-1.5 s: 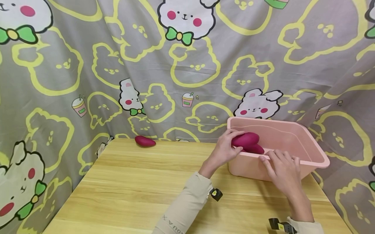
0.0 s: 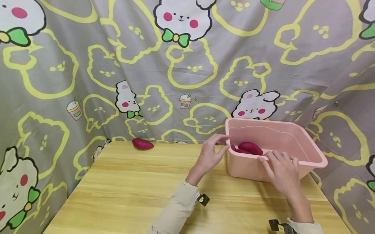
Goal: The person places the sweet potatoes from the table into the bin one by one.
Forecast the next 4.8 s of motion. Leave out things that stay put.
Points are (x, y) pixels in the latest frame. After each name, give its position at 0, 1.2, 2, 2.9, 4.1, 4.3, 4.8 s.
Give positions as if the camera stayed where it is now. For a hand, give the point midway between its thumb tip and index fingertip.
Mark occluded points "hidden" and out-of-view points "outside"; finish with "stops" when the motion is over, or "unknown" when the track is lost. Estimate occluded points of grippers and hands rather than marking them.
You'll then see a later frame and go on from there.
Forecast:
left hand: (231, 143) (189, 139) (171, 136) (154, 138) (147, 142) (146, 142) (145, 145)

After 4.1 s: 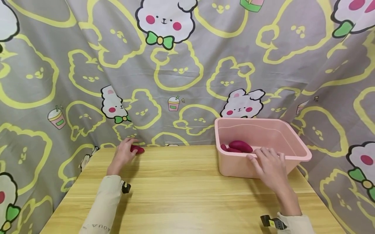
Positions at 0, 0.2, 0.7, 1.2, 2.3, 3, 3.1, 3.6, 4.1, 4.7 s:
tapered purple sweet potato: (135, 150) (135, 150) (136, 150) (136, 150) (135, 151) (131, 149) (130, 148) (128, 146) (122, 144) (122, 142)
left hand: (136, 146) (136, 147) (135, 149) (134, 151) (134, 152) (131, 148) (131, 148) (128, 144) (123, 142) (123, 140)

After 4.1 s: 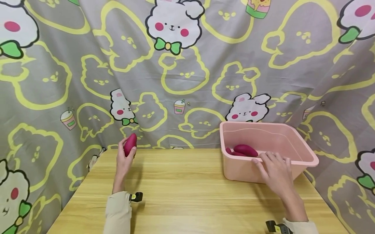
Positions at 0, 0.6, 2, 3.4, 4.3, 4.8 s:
tapered purple sweet potato: (130, 144) (131, 142) (143, 140) (160, 139) (173, 142) (182, 144)
left hand: (130, 143) (131, 141) (142, 139) (161, 141) (175, 144) (184, 146)

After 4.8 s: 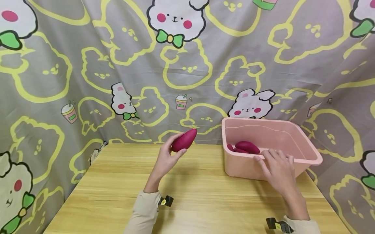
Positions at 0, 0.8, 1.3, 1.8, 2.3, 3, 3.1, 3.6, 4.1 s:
tapered purple sweet potato: (184, 140) (197, 138) (206, 136) (214, 135) (222, 135) (231, 137) (232, 137) (236, 140) (237, 143)
left hand: (186, 142) (200, 140) (208, 138) (215, 136) (221, 136) (231, 137) (232, 138) (236, 140) (239, 143)

